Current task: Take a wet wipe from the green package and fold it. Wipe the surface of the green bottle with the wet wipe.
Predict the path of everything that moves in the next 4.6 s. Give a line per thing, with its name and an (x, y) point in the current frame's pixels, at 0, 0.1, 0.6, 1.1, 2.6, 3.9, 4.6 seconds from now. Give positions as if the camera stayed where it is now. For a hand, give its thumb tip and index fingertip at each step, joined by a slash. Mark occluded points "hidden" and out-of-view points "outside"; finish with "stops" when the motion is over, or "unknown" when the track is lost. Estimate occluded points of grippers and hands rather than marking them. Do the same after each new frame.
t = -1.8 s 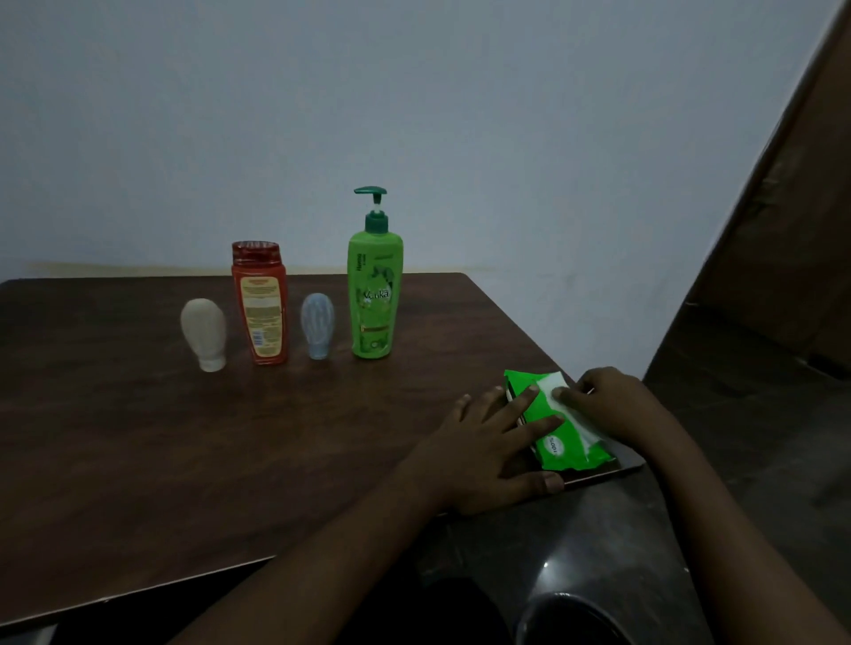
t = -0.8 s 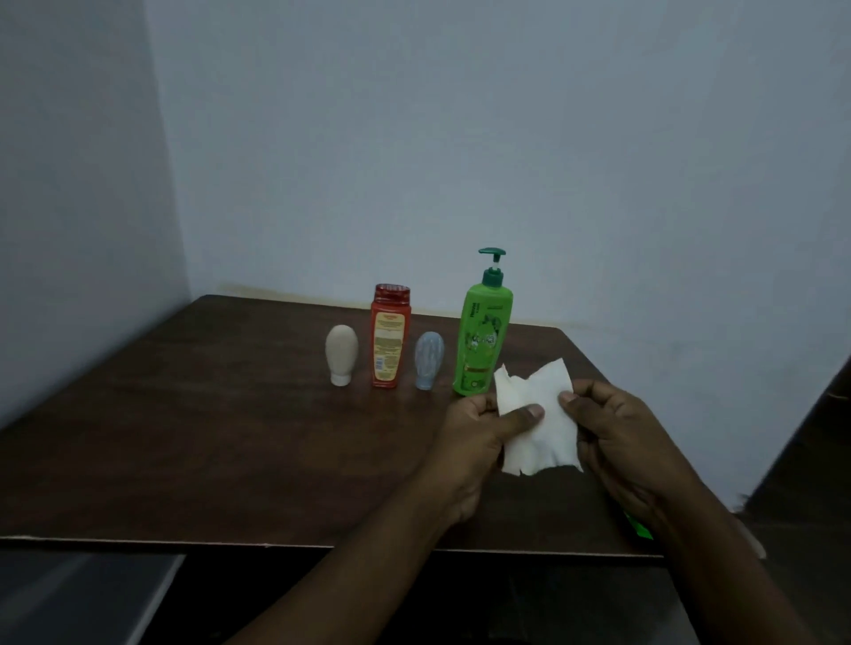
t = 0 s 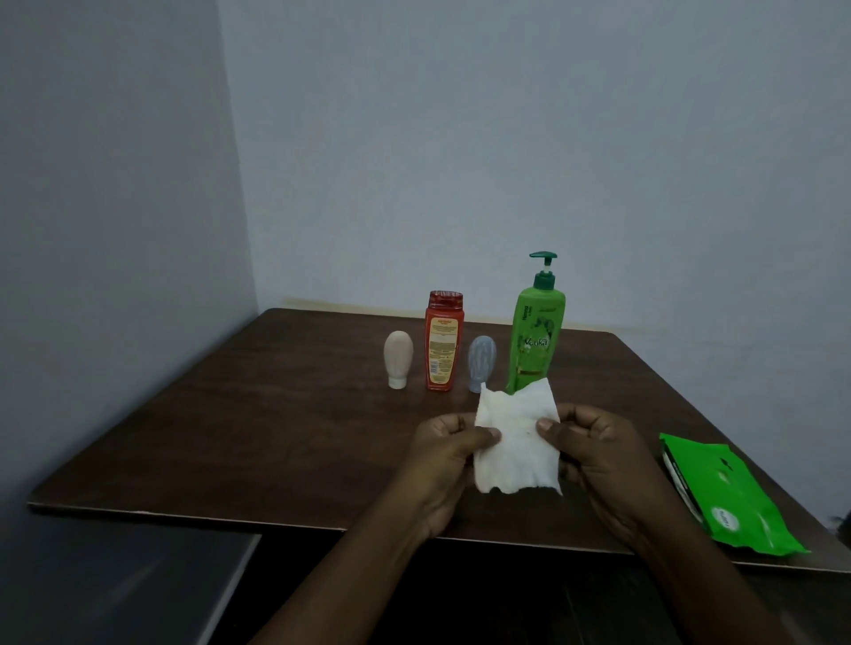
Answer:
white wet wipe: (517, 439) (511, 438) (524, 432) (545, 462) (558, 465) (581, 439) (560, 443)
green pump bottle: (536, 332) (536, 332) (536, 332) (536, 332) (536, 332) (522, 339) (456, 454)
left hand: (493, 434)/(499, 425) (474, 423)/(493, 418) (473, 431)/(481, 412) (479, 416)/(492, 416) (525, 444)/(509, 385) (528, 300)/(484, 229) (388, 468)/(378, 450)
right hand: (543, 423)/(533, 413) (543, 423)/(533, 413) (573, 442)/(554, 416) (609, 451)/(605, 477) (581, 443)/(570, 437) (579, 444)/(569, 428) (577, 440)/(567, 425)

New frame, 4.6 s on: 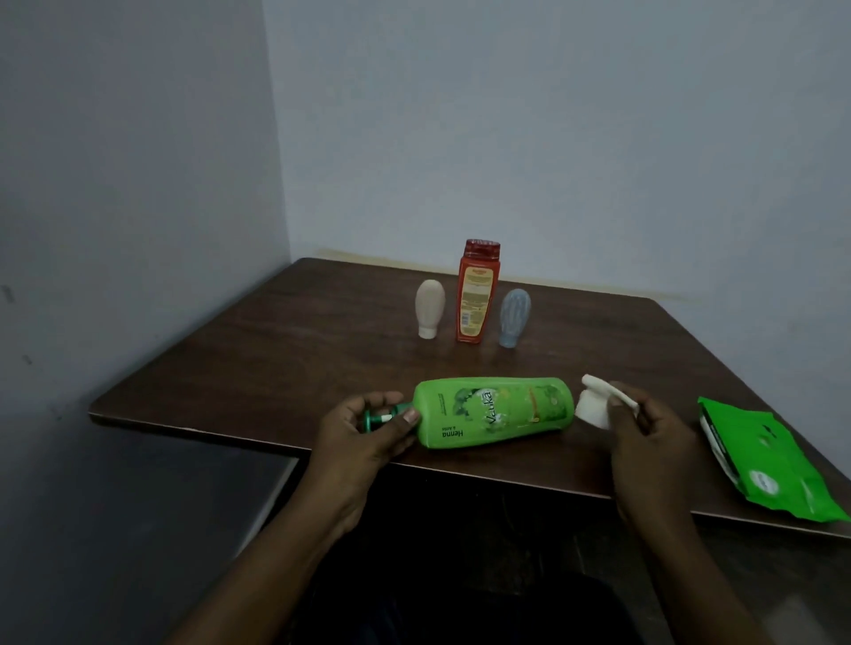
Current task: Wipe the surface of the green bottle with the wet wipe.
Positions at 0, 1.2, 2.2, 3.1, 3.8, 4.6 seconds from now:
white wet wipe: (601, 400) (432, 403) (448, 381) (443, 412) (440, 432) (439, 380)
right hand: (614, 403)/(604, 387) (448, 449)/(429, 409) (456, 420)/(444, 376) (450, 465)/(435, 417) (446, 480)/(433, 426) (439, 415)/(425, 379)

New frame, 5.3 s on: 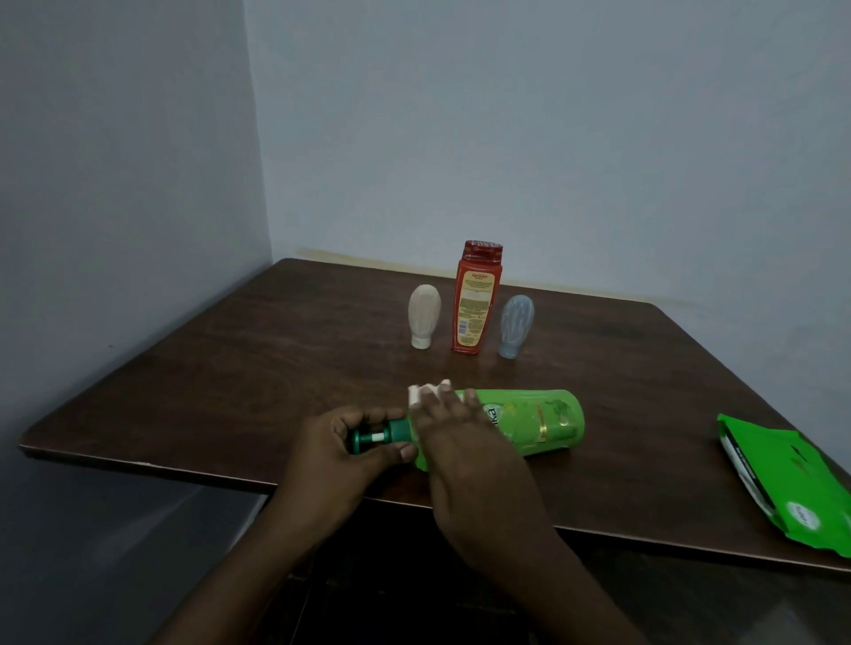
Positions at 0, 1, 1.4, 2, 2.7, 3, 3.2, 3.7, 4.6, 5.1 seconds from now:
white wet wipe: (428, 396) (564, 384) (458, 387) (509, 376) (483, 389) (493, 386) (562, 376) (437, 394) (488, 433) (495, 422)
left hand: (413, 452)/(411, 415) (417, 454)/(412, 419) (425, 455)/(425, 422) (427, 441)/(426, 414) (427, 440)/(428, 418) (429, 443)/(430, 415) (427, 443)/(424, 408) (427, 442)/(427, 412) (423, 432)/(419, 405) (418, 434)/(416, 408)
right hand: (445, 452)/(425, 397) (574, 409)/(567, 379) (471, 432)/(455, 380) (509, 416)/(497, 371) (495, 435)/(479, 381) (519, 418)/(498, 372) (569, 395)/(556, 373) (446, 446)/(426, 399) (526, 489)/(498, 429) (515, 481)/(493, 426)

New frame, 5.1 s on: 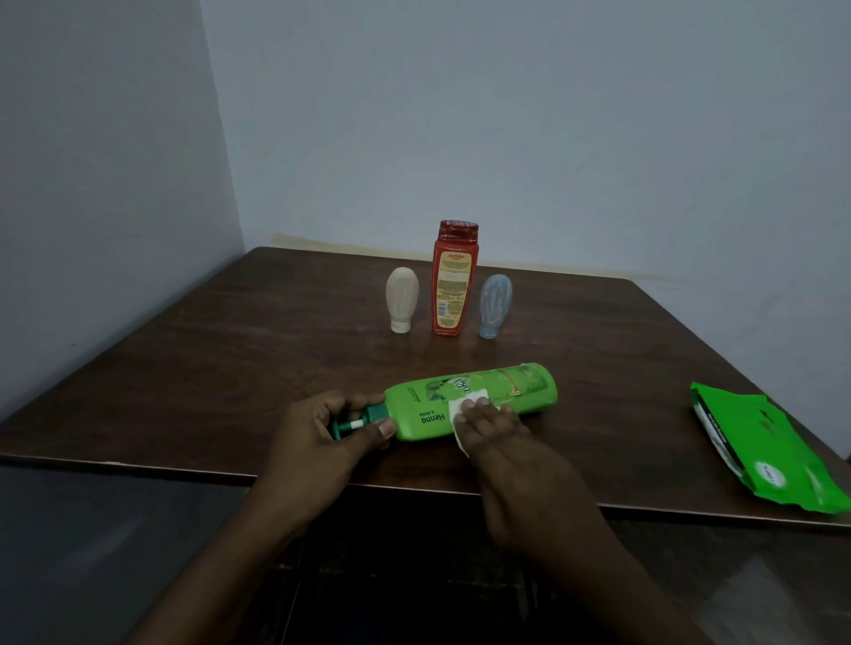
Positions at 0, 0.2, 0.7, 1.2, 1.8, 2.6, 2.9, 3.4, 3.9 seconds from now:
white wet wipe: (467, 411) (553, 382) (523, 398) (461, 417) (459, 397) (524, 355) (451, 365) (520, 357) (406, 371)
left hand: (389, 427)/(386, 401) (405, 422)/(402, 395) (403, 424)/(400, 398) (405, 427)/(402, 403) (406, 432)/(402, 405) (404, 435)/(393, 421) (404, 439)/(387, 428) (406, 440)/(388, 427) (403, 448)/(396, 429)
right hand: (487, 469)/(465, 416) (562, 423)/(556, 383) (536, 444)/(530, 398) (489, 470)/(462, 410) (488, 442)/(459, 388) (536, 373)/(523, 355) (457, 397)/(439, 355) (532, 371)/(521, 361) (412, 424)/(390, 383)

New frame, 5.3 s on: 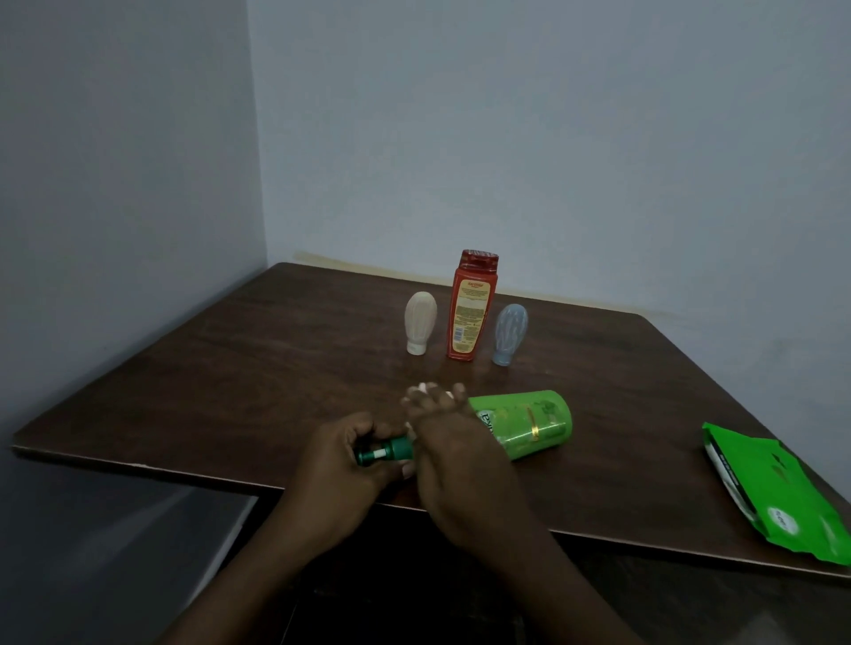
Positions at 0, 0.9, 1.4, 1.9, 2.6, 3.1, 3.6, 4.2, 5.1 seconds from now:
white wet wipe: (428, 392) (469, 386) (468, 393) (547, 385) (520, 389) (441, 402) (431, 394) (424, 398) (427, 403)
right hand: (425, 438)/(411, 398) (459, 421)/(442, 387) (485, 408)/(467, 376) (547, 404)/(541, 387) (535, 411)/(520, 374) (449, 450)/(425, 397) (431, 443)/(411, 397) (427, 445)/(412, 396) (445, 422)/(423, 384)

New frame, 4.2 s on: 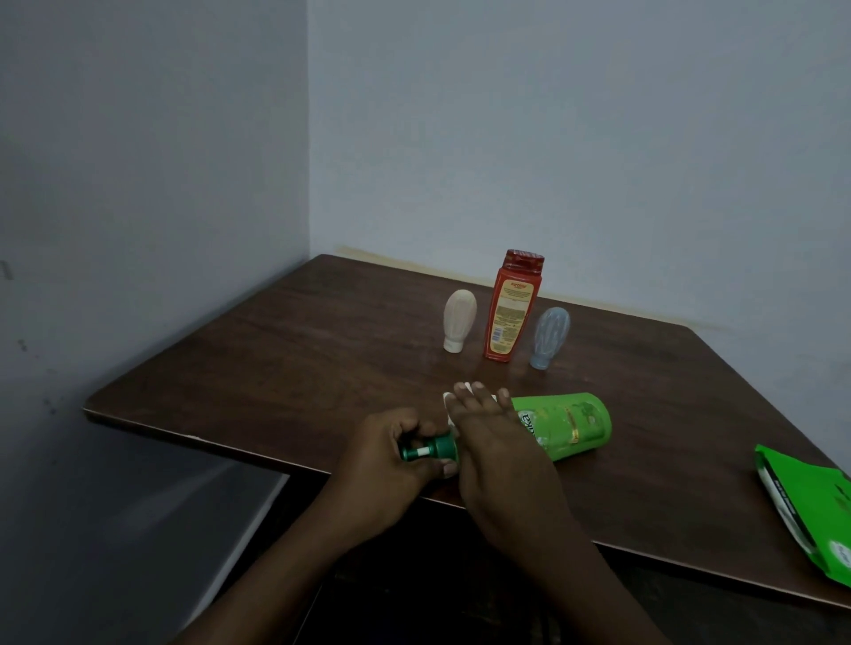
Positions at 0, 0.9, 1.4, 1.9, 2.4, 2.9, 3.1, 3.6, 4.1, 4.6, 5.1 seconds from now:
white wet wipe: (461, 396) (464, 401) (525, 388) (536, 393) (443, 389) (583, 432) (629, 424) (657, 408) (654, 406) (635, 412) (618, 404)
green pump bottle: (521, 431) (518, 430) (516, 435) (511, 435) (506, 426) (519, 408) (544, 382) (529, 361) (515, 415) (510, 419) (514, 424)
left hand: (452, 470)/(442, 451) (453, 466)/(445, 452) (452, 469)/(444, 448) (454, 468)/(446, 446) (435, 463)/(435, 441) (459, 417)/(431, 349) (497, 356)/(469, 272) (512, 285)/(477, 252) (443, 390)/(442, 419) (442, 396)/(431, 410) (453, 461)/(442, 432)
right hand: (463, 443)/(449, 393) (481, 422)/(460, 383) (517, 417)/(503, 384) (546, 405)/(531, 385) (446, 444)/(432, 395) (606, 423)/(579, 417) (659, 412)/(639, 401) (690, 399)/(672, 390) (680, 398)/(667, 390) (657, 405)/(643, 397) (631, 407)/(627, 381)

